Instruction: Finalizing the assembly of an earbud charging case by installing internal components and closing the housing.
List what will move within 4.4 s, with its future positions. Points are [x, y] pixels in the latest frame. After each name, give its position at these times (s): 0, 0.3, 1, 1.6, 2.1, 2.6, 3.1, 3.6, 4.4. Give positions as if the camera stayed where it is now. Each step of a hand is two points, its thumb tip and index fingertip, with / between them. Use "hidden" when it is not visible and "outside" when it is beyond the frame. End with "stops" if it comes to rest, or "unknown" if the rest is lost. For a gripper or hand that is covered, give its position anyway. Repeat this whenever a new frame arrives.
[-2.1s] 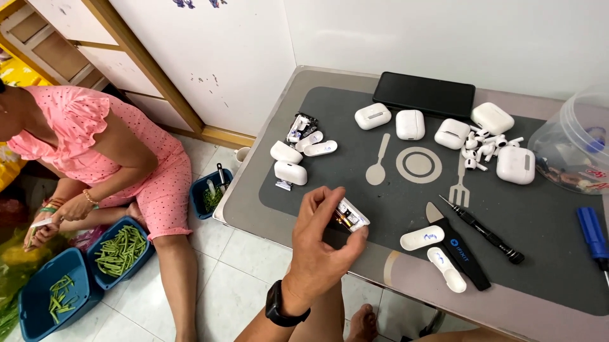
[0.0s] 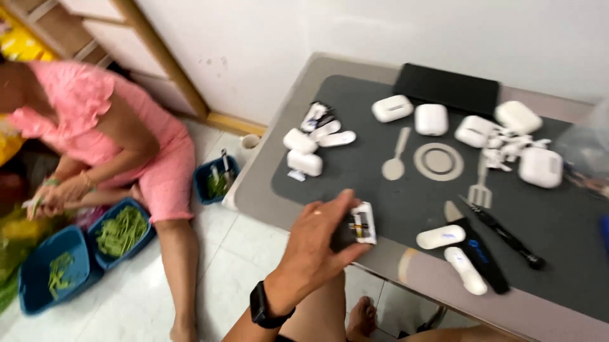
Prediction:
white earbud case inner assembly with circuitry: [362, 223] [357, 235] [357, 234] [374, 230] [384, 228] [381, 237] [373, 239] [370, 227] [369, 229]
black precision screwdriver with blue cap: hidden hidden [413, 276] [432, 261] [437, 276] [437, 286] [423, 288] [426, 281] [422, 295]
left hand: [364, 242]/[343, 188] [357, 258]/[364, 200] [357, 252]/[363, 210] [377, 255]/[371, 208] [377, 248]/[379, 210] [372, 243]/[380, 229] [377, 250]/[384, 231] [362, 239]/[374, 229] [369, 257]/[354, 207]

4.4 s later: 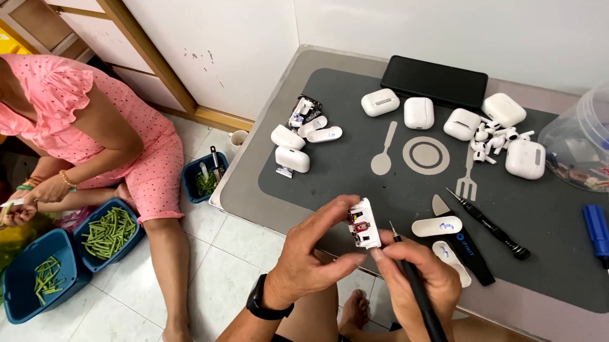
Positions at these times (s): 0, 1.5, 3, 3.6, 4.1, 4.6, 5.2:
white earbud case inner assembly with circuitry: [363, 224] [362, 232] [347, 228] stops
black precision screwdriver with blue cap: [417, 290] [431, 281] [444, 257] [435, 236] [435, 247] [429, 249] [427, 253]
left hand: [363, 253]/[348, 203] [368, 255]/[355, 210] [347, 238]/[348, 214] [372, 242]/[335, 201] [348, 249]/[347, 203] [360, 233]/[346, 215] [354, 229]/[347, 214]
right hand: [375, 254]/[386, 251] [379, 252]/[390, 246] [399, 225]/[401, 204] [385, 222]/[383, 232] [385, 225]/[384, 234] [382, 225]/[384, 235] [377, 227]/[380, 235]

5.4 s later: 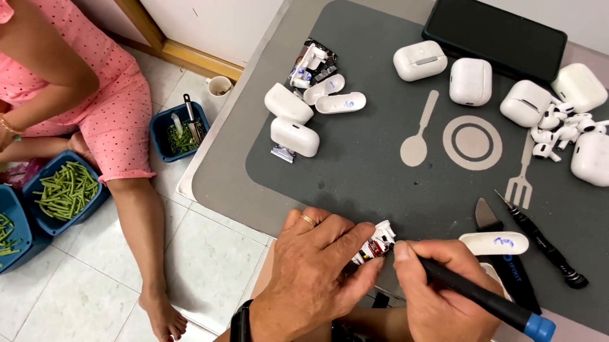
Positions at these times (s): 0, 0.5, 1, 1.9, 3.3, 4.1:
white earbud case inner assembly with circuitry: [374, 243] [374, 242] [375, 242] [377, 242] [376, 242] [382, 253]
black precision screwdriver with blue cap: [474, 292] [474, 293] [467, 294] [465, 297] [463, 299] [498, 296]
left hand: [379, 249]/[372, 229] [384, 253]/[375, 228] [384, 251]/[373, 229] [384, 250]/[375, 229] [382, 250]/[374, 230] [379, 267]/[373, 236]
right hand: [405, 241]/[409, 253] [402, 242]/[410, 252] [400, 241]/[406, 255] [399, 240]/[404, 255] [397, 240]/[403, 254] [473, 244]/[466, 233]

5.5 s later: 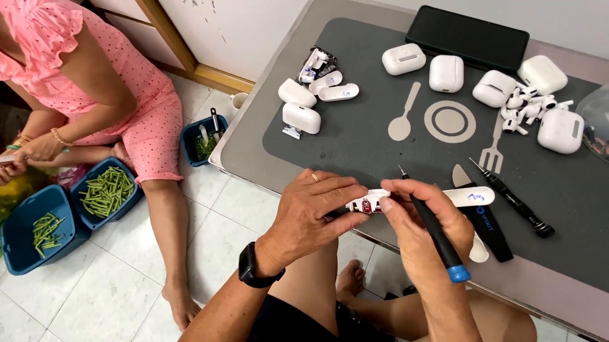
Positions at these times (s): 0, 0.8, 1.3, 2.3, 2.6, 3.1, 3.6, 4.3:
black precision screwdriver with blue cap: [432, 226] [455, 223] [449, 246] [429, 246] [426, 245] [425, 243] stops
left hand: [367, 213]/[365, 192] [374, 212]/[367, 194] [370, 200]/[362, 188] stops
right hand: [384, 200]/[390, 184] [415, 193]/[421, 171] [404, 208]/[408, 212] [394, 210]/[397, 214] stops

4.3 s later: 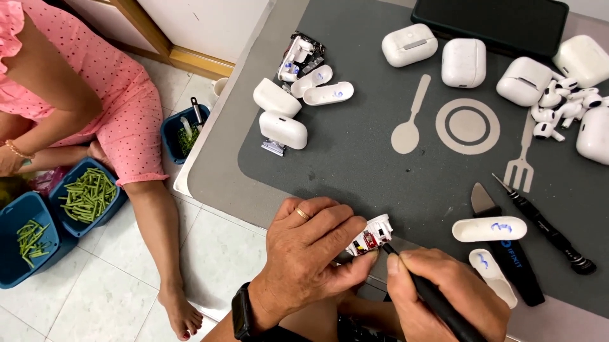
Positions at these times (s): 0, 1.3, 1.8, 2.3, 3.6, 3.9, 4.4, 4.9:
black precision screwdriver with blue cap: [438, 302] [469, 292] [464, 294] stops
right hand: [403, 247]/[403, 261] [411, 248]/[404, 247] [403, 249]/[405, 245] [403, 249]/[404, 248] stops

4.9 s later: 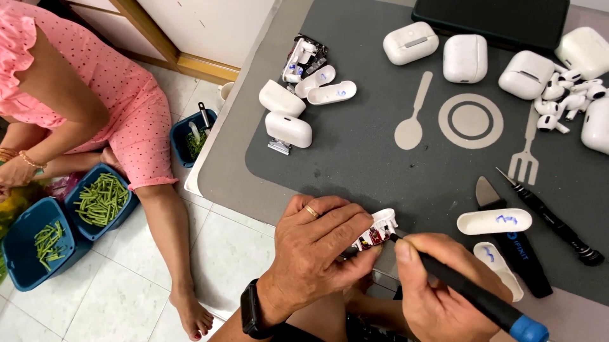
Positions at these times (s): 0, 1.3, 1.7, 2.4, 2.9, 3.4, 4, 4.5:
white earbud case inner assembly with circuitry: [375, 231] [373, 228] [379, 238] [373, 238] [371, 242] [368, 235] [375, 236] [360, 221]
black precision screwdriver with blue cap: [465, 286] [483, 282] [513, 297] [445, 279] [444, 275] [448, 287] [451, 288] [483, 290]
left hand: [378, 235]/[369, 222] [380, 237]/[369, 221] [387, 256]/[370, 226] [379, 265]/[363, 229] [371, 262]/[363, 225] [358, 256]/[384, 235] [364, 255]/[392, 233] [373, 253]/[370, 219]
right hand: [402, 244]/[405, 240] [428, 243]/[416, 248] [485, 250]/[446, 242] [400, 240]/[411, 236] [398, 240]/[411, 231] [398, 248]/[414, 247] [402, 244]/[417, 246] [435, 238]/[438, 222]

